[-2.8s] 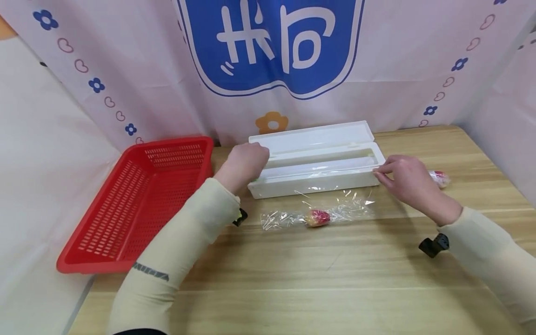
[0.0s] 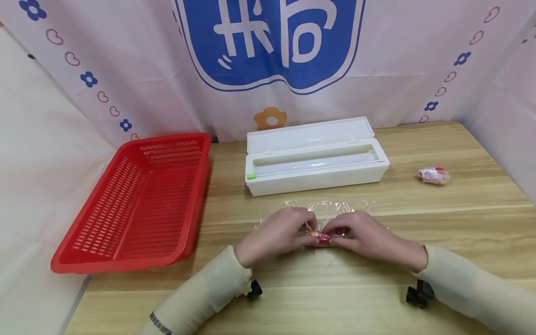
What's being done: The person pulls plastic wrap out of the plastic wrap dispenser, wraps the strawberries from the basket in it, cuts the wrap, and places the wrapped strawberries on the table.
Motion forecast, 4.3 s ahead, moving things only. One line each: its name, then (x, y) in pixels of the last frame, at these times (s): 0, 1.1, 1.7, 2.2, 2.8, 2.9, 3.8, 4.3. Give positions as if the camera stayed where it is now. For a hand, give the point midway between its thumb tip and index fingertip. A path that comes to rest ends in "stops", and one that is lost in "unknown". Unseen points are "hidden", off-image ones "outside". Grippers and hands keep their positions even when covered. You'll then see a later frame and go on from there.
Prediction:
red and yellow strawberry: (321, 239) (315, 226) (314, 220) (315, 217) (313, 211) (312, 209) (309, 200) (303, 199)
clear plastic wrap sheet: (323, 219) (317, 217) (314, 219) (315, 217) (315, 211) (315, 209) (315, 201) (316, 199)
left hand: (309, 238) (306, 228) (303, 222) (302, 215) (300, 211) (300, 210) (297, 201) (303, 196)
right hand: (316, 239) (314, 226) (313, 219) (311, 215) (305, 212) (305, 211) (304, 202) (301, 205)

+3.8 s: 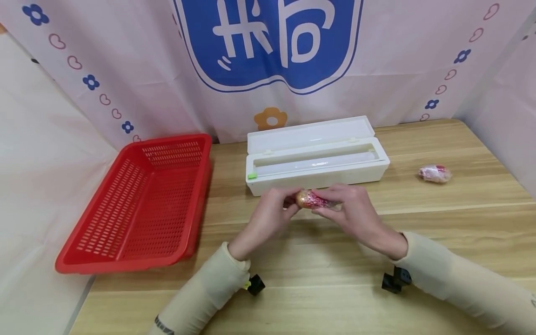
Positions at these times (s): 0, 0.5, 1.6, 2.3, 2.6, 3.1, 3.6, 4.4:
red and yellow strawberry: (309, 199) (303, 199) (303, 205) (305, 207) (304, 208) (301, 209) (300, 209) (303, 213)
clear plastic wrap sheet: (315, 200) (316, 199) (326, 226) (330, 227) (329, 229) (330, 233) (332, 238) (326, 242)
left hand: (298, 200) (303, 195) (301, 196) (303, 203) (303, 204) (300, 206) (303, 210) (305, 211)
right hand: (304, 201) (301, 205) (310, 196) (306, 204) (304, 207) (305, 210) (301, 218) (304, 215)

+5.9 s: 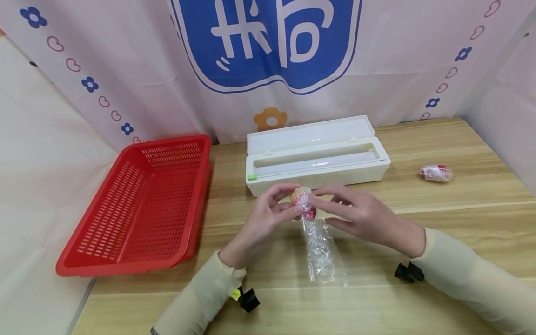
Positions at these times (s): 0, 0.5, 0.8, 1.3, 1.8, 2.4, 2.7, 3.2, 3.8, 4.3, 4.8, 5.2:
red and yellow strawberry: (304, 203) (303, 203) (307, 209) (311, 212) (310, 212) (308, 211) (311, 217) (312, 214) (309, 212) (310, 211) (306, 210) (306, 208)
clear plastic wrap sheet: (316, 237) (326, 234) (329, 226) (323, 212) (321, 209) (313, 209) (313, 216) (313, 213) (311, 212) (314, 210) (309, 210) (309, 209)
left hand: (294, 198) (295, 204) (300, 210) (306, 210) (309, 210) (306, 207) (309, 214) (308, 214) (304, 207) (308, 213) (306, 210) (304, 208)
right hand: (309, 211) (306, 227) (312, 217) (308, 213) (307, 211) (305, 208) (305, 203) (305, 198) (309, 200) (309, 199) (311, 209) (317, 209)

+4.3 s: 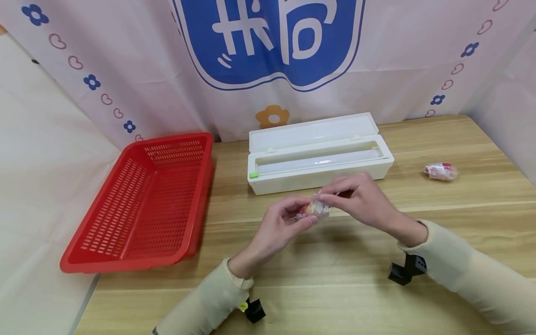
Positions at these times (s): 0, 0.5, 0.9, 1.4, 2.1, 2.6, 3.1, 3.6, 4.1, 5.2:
red and yellow strawberry: (312, 209) (308, 209) (308, 207) (308, 204) (306, 201) (305, 195) (307, 195) (313, 198) (317, 202) (322, 206)
clear plastic wrap sheet: (316, 208) (311, 209) (311, 208) (309, 205) (307, 202) (305, 196) (307, 196) (313, 198) (317, 202) (321, 206)
left hand: (310, 212) (307, 208) (306, 207) (306, 205) (306, 202) (302, 192) (303, 193) (301, 202) stops
right hand: (311, 198) (313, 208) (319, 208) (311, 203) (309, 207) (307, 208) (310, 205) (309, 198) (312, 204) (308, 208)

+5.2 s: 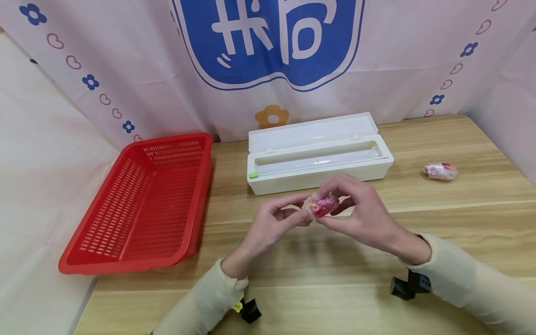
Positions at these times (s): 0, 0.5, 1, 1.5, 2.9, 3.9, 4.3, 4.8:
red and yellow strawberry: (322, 206) (318, 206) (312, 205) (313, 213) (315, 208) (319, 218) (336, 212) (400, 184)
clear plastic wrap sheet: (321, 206) (318, 206) (311, 204) (313, 211) (315, 208) (319, 218) (336, 212) (400, 184)
left hand: (304, 205) (305, 201) (294, 199) (299, 204) (305, 208) (304, 208) (305, 196) (284, 179)
right hand: (308, 208) (309, 208) (311, 202) (309, 209) (314, 196) (316, 206) (334, 201) (400, 178)

